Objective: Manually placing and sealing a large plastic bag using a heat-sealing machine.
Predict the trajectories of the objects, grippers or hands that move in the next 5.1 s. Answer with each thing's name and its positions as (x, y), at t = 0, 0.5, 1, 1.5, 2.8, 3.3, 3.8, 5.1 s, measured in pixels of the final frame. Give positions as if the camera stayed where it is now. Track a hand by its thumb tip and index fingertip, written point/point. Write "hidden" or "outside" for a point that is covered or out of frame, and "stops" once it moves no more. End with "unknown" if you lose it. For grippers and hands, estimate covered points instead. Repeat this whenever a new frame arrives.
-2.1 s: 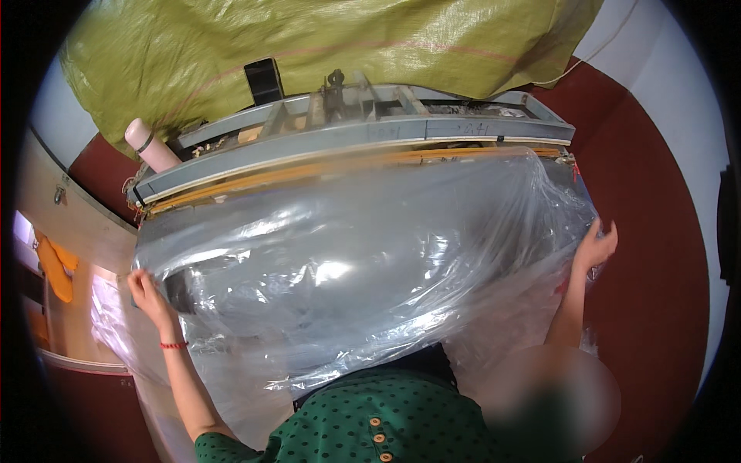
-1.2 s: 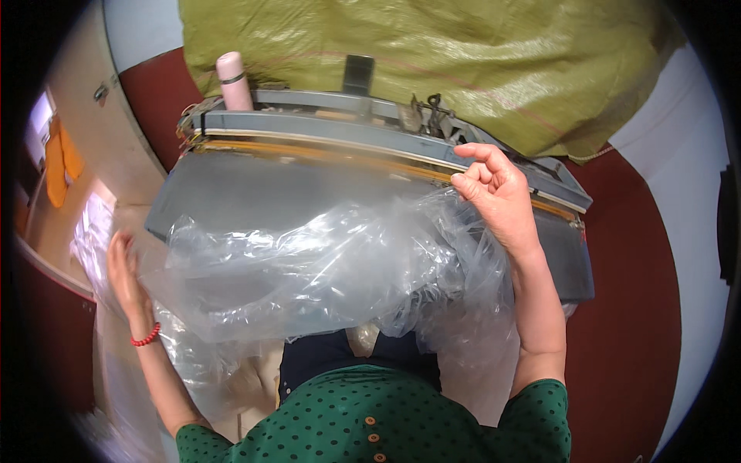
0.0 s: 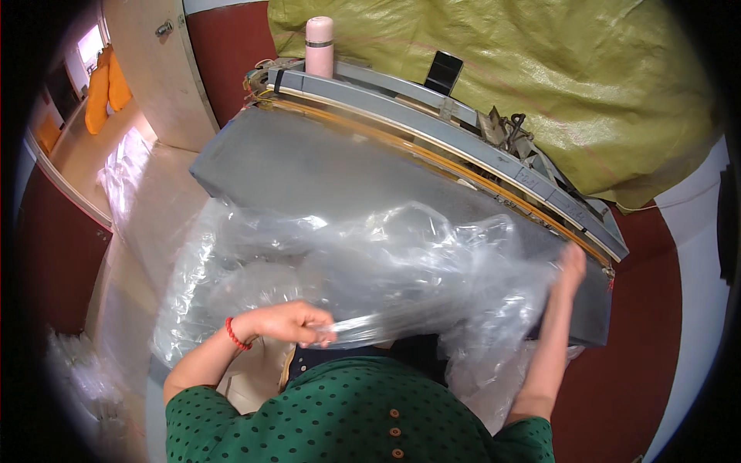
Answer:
large clear plastic bag: (370, 284) (367, 332) (371, 269) (423, 273) (493, 327) (420, 305) (400, 274) (394, 284)
left hand: (320, 339)/(330, 341) (169, 248)/(167, 247) (223, 164)/(219, 147) (257, 128)/(253, 118) (492, 363)/(505, 365) (131, 185)/(131, 170) (267, 101)/(285, 70) (339, 158)/(333, 154)
right hand: (571, 247)/(569, 243) (606, 384)/(606, 383) (604, 314)/(603, 317) (601, 310)/(602, 308) (601, 300)/(599, 305) (602, 302)/(601, 306) (603, 303)/(602, 309) (617, 321)/(611, 318)

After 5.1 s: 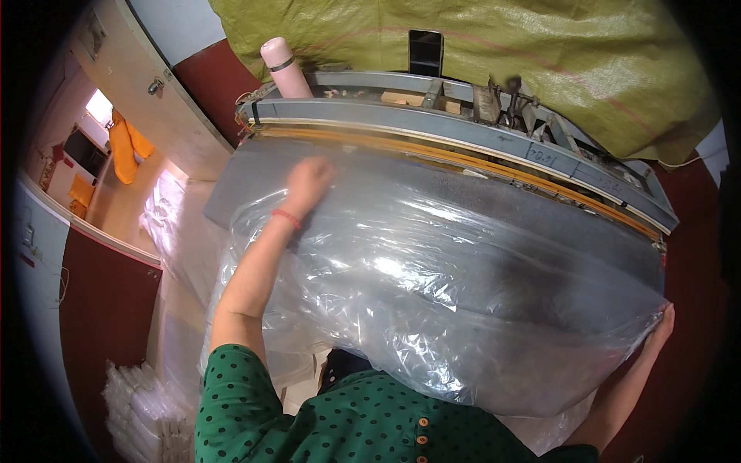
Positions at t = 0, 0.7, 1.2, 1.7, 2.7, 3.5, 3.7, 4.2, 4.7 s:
large clear plastic bag: (411, 295) (471, 285) (483, 268) (478, 277) (423, 315) (429, 322) (444, 306) (509, 316) (500, 318)
left hand: (334, 173)/(328, 170) (293, 131)/(297, 138) (293, 129)/(291, 136) (288, 134)/(288, 133) (312, 186)/(311, 184) (204, 207)/(207, 201) (184, 144)/(181, 145) (256, 155)/(248, 151) (575, 383)/(591, 363)
right hand: (670, 304)/(664, 301) (664, 263)/(661, 265) (647, 229)/(646, 235) (651, 232)/(646, 233) (603, 214)/(610, 192) (678, 324)/(674, 329) (675, 320)/(671, 330) (659, 304)/(661, 311) (659, 300)/(660, 307)

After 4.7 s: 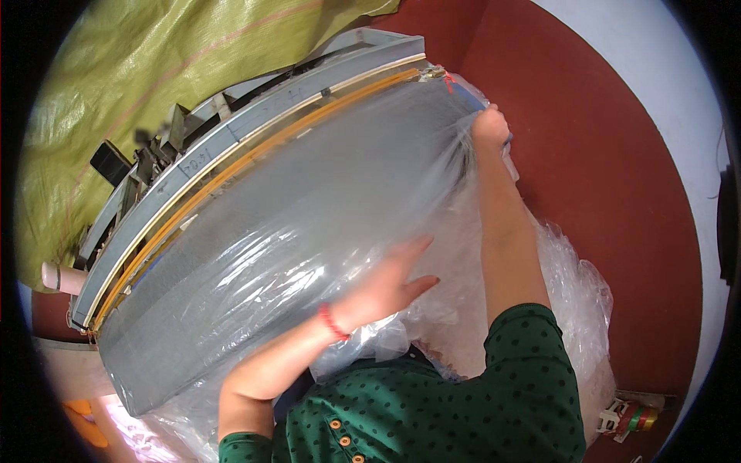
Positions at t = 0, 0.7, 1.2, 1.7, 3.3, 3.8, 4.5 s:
large clear plastic bag: (353, 272) (361, 282) (351, 290) (303, 328) (258, 339) (262, 334) (268, 267)
left hand: (434, 286)/(435, 251) (434, 347)/(442, 294) (337, 382)/(345, 346) (276, 393)/(259, 365) (168, 358)/(149, 338) (145, 329)/(141, 327) (104, 314)/(109, 317)
right hand: (482, 111)/(491, 114) (483, 113)/(486, 114) (481, 111)/(489, 112) (483, 108)/(491, 109) (489, 106)/(496, 108) (536, 111)/(531, 109) (413, 72)/(417, 78)

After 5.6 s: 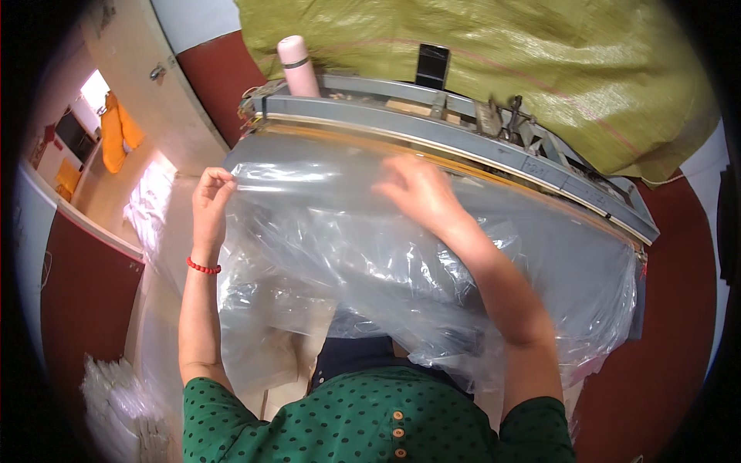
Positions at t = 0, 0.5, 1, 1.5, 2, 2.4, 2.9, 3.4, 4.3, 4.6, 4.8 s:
large clear plastic bag: (394, 266) (427, 298) (474, 315) (490, 320) (476, 314) (472, 307) (489, 305) (499, 299) (462, 267) (461, 266) (476, 274)
left hand: (232, 182)/(230, 179) (268, 295)/(269, 297) (224, 134)/(220, 131) (290, 143)/(284, 133) (488, 324)/(485, 317) (492, 324)/(488, 328) (500, 243)/(494, 240) (488, 212)/(489, 217) (339, 138)/(338, 144) (341, 138)/(340, 147) (389, 164)/(385, 169)
right hand: (380, 186)/(391, 172) (617, 259)/(617, 259) (643, 313)/(642, 317) (642, 314)/(641, 318) (641, 309)/(641, 315) (641, 309)/(642, 314) (642, 311)/(640, 315) (669, 313)/(667, 312) (590, 222)/(592, 225) (586, 221)/(589, 222) (615, 261)/(618, 260)

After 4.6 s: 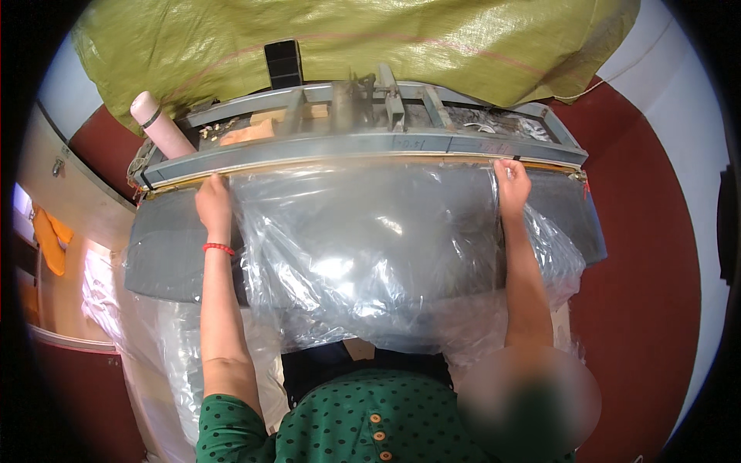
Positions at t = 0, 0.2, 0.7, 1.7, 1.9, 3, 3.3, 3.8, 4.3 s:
large clear plastic bag: (370, 260) (388, 264) (380, 300) (342, 289) (342, 315) (327, 321) (317, 324) (318, 321) (337, 317)
left hand: (214, 177)/(218, 184) (262, 186)/(262, 191) (321, 237)/(311, 235) (404, 374)/(422, 367) (232, 427)/(272, 432) (216, 299)/(207, 283) (219, 324)/(215, 322) (223, 307)/(225, 313) (228, 254)/(224, 251)
right hand: (500, 164)/(503, 164) (547, 195)/(550, 192) (419, 206)/(411, 179) (468, 153)/(462, 156) (560, 192)/(562, 196) (590, 214)/(592, 219) (590, 214)/(593, 217) (590, 214)/(592, 218) (612, 227)/(607, 226)

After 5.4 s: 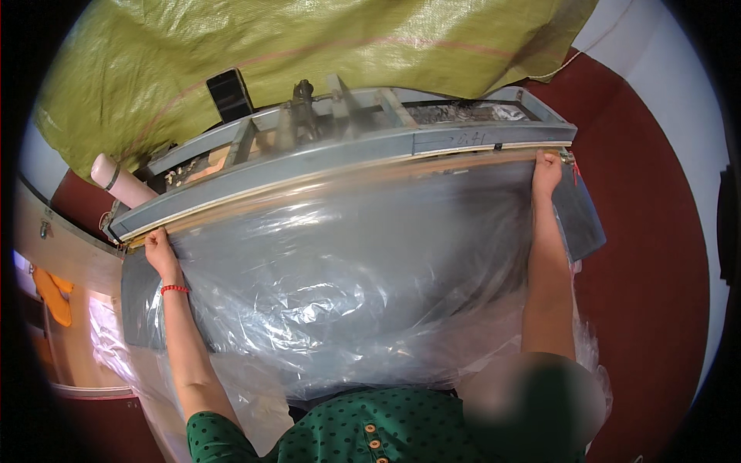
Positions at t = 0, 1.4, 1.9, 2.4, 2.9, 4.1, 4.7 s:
large clear plastic bag: (359, 284) (348, 327) (340, 338) (319, 350) (348, 304) (338, 308) (349, 288)
left hand: (158, 227)/(162, 235) (243, 332)/(221, 301) (314, 413)/(302, 405) (141, 345)/(147, 344) (219, 322)/(210, 307) (190, 234)/(193, 238) (165, 226)/(169, 232)
right hand: (541, 150)/(543, 157) (547, 203)/(555, 207) (558, 205)/(564, 212) (558, 205)/(565, 212) (562, 211)/(569, 219) (574, 199)/(574, 206) (514, 149)/(517, 155)

